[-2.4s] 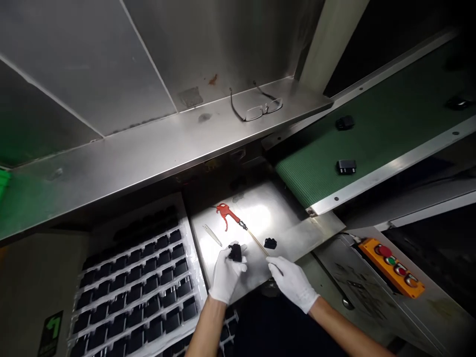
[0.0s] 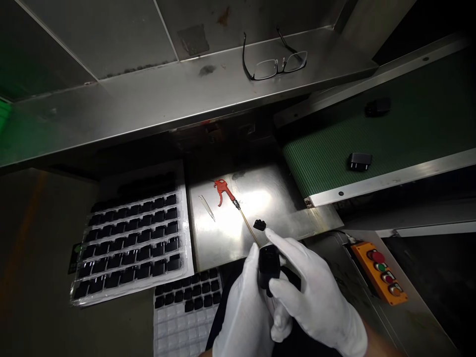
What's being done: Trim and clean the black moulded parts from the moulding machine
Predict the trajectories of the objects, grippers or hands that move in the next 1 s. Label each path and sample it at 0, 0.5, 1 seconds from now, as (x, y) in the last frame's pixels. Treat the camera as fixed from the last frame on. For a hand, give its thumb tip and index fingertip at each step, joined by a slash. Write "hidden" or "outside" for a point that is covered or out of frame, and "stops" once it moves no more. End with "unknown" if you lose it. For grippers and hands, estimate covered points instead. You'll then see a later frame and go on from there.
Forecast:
black moulded plastic housing: (269, 267) (232, 272) hidden
left hand: (252, 248)/(284, 299) (222, 248)/(245, 269) unknown
right hand: (272, 274)/(264, 229) (258, 262)/(251, 241) (232, 208)/(236, 202)

